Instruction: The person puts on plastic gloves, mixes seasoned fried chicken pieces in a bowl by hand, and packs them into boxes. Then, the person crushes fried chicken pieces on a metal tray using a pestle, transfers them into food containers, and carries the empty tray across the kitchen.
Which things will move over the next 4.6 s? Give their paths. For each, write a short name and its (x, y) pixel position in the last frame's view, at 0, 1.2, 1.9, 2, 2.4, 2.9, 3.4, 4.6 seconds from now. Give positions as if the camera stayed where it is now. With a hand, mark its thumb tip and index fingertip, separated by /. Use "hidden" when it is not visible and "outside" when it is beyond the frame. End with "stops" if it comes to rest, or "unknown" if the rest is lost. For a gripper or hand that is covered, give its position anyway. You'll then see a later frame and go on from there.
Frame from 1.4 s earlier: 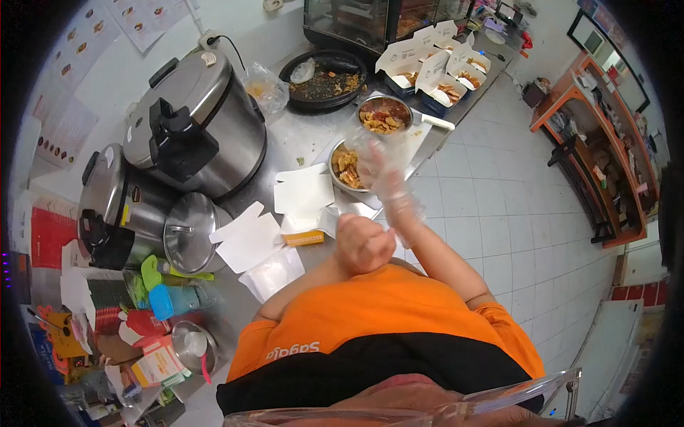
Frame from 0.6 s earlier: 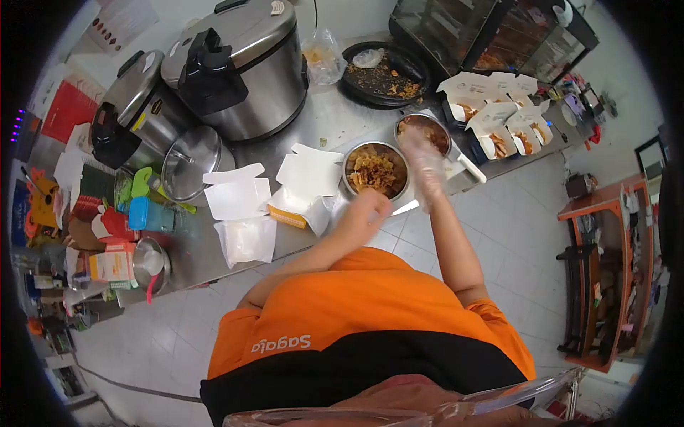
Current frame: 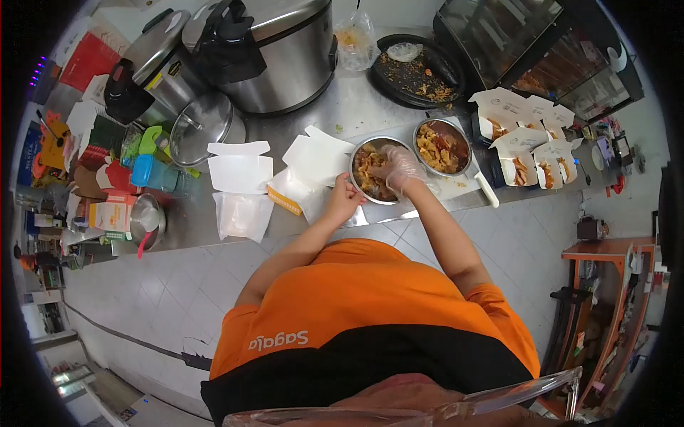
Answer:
golden fried chicken pieces: (373, 173) (370, 172) (370, 172) (370, 172) (364, 174) (362, 173) (357, 169) (363, 174)
right hand: (373, 178)/(383, 153) (378, 177)/(375, 150) (374, 181)/(372, 150) (375, 179)/(378, 146) (375, 171)/(372, 151) (376, 177)/(368, 158) (361, 185)/(360, 157) (378, 183)/(377, 166)

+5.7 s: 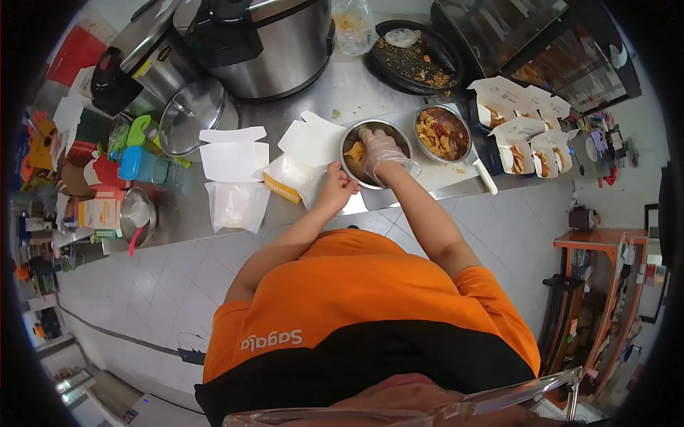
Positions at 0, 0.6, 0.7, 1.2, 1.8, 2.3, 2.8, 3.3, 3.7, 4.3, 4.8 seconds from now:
left hand: (354, 181)/(340, 163) (353, 182)/(340, 163) (353, 182)/(339, 162) (354, 180)/(342, 163) (354, 182)/(344, 165) (357, 182)/(343, 166) (356, 182)/(345, 167) (357, 183)/(344, 167) (356, 184)/(343, 167) (357, 184)/(345, 169) (286, 187)/(277, 202)
right hand: (369, 160)/(367, 138) (366, 171)/(369, 145) (372, 164)/(381, 150) (362, 166)/(366, 144) (366, 171)/(369, 140) (375, 159)/(374, 132) (377, 158)/(378, 133) (367, 166)/(364, 147) (376, 156)/(378, 133) (375, 151)/(368, 134) (367, 161)/(363, 146)

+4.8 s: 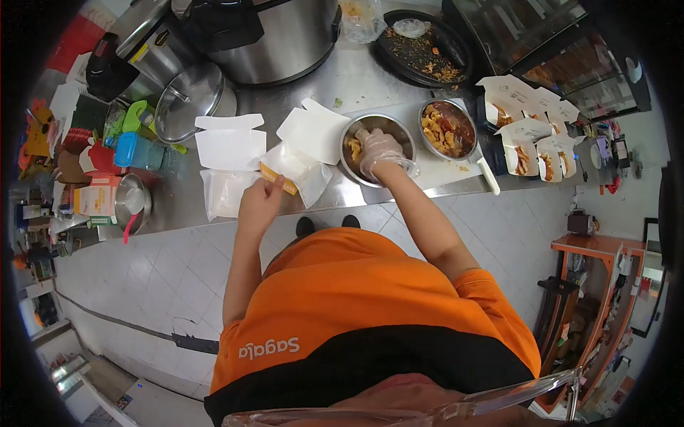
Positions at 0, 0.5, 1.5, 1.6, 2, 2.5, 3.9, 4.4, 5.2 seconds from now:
steel mixing bowl: (377, 151) (377, 151) (377, 151) (377, 151) (377, 151) (377, 151) (377, 151) (386, 146) (395, 156)
golden fried chicken pieces: (358, 151) (371, 152) (361, 150) (359, 147) (376, 145) (367, 145) (300, 174) stops
left hand: (282, 178)/(272, 193) (296, 187)/(299, 198) (300, 192)/(304, 201) (301, 192)/(305, 201) (300, 192)/(304, 199) (302, 193)/(308, 201) (347, 187)/(348, 186) (365, 172)/(356, 160) (370, 179)/(364, 164)
right hand: (368, 154)/(365, 138) (377, 150)/(381, 123) (365, 152)/(371, 135) (361, 151)/(365, 135) (369, 149)/(372, 125) (376, 158)/(368, 138) (372, 138)/(374, 124) (374, 166)/(370, 160) (383, 149)/(377, 142)

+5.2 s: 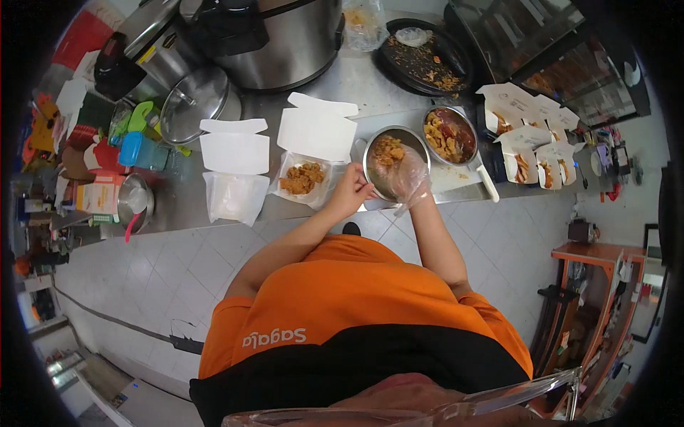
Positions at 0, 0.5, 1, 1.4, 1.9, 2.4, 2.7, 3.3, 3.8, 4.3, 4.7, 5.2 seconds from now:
left hand: (370, 185)/(365, 170) (334, 228)/(335, 226) (347, 206)/(346, 200) (368, 182)/(361, 172) (345, 222)/(345, 213) (331, 230)/(329, 226) (320, 224)/(321, 222) (349, 214)/(333, 209) (394, 201)/(378, 193) (361, 134)/(357, 129) (400, 179)/(414, 165) (371, 153)/(366, 146)
right hand: (384, 155)/(377, 148) (306, 172)/(303, 165) (383, 152)/(381, 147) (371, 180)/(372, 174) (311, 166)/(307, 158) (325, 156)/(321, 144) (312, 165)/(308, 156) (332, 136)/(325, 136) (388, 142)/(383, 132) (395, 178)/(390, 166) (392, 183)/(386, 176) (399, 179)/(387, 168)

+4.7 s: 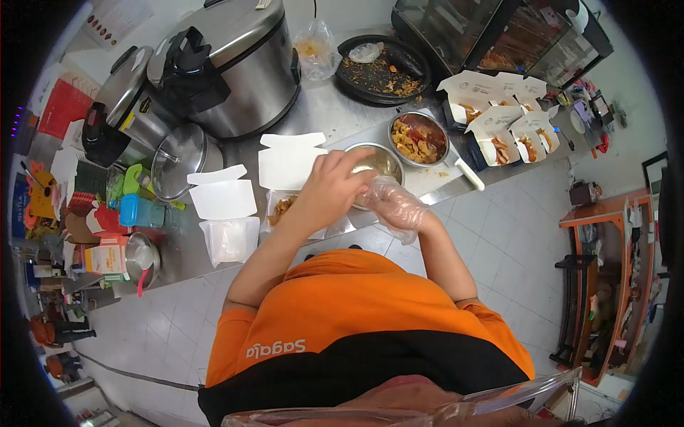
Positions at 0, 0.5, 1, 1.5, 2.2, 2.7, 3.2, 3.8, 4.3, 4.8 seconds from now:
steel mixing bowl with red sauce: (418, 139) (418, 139) (418, 139) (418, 139) (420, 144) (419, 181) (389, 183) (381, 186) stops
left hand: (366, 192)/(375, 175) (334, 175)/(328, 169) (317, 172)/(318, 151) (340, 144)/(336, 132) (370, 169)/(367, 182) (376, 177)/(370, 172) (365, 204)/(359, 197) (358, 208)/(353, 199) stops
right hand: (364, 198)/(359, 192) (364, 192)/(354, 185) (406, 177)/(396, 169) (440, 159)/(437, 147) (436, 158)/(442, 163) (439, 188)/(444, 194) (379, 198)/(379, 166) (363, 204)/(370, 176) (368, 197)/(374, 168) (363, 207)/(363, 167)

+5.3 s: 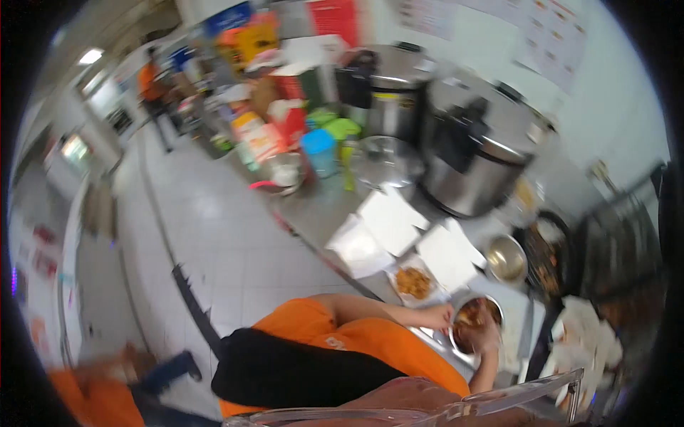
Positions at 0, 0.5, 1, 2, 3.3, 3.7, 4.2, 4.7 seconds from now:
right hand: (458, 332)/(481, 301) (472, 328)/(490, 317) (473, 327)/(487, 316) (476, 328)/(492, 307) (476, 324)/(486, 307) (464, 318)/(477, 307) (479, 335)/(485, 312) (473, 329)/(500, 305)

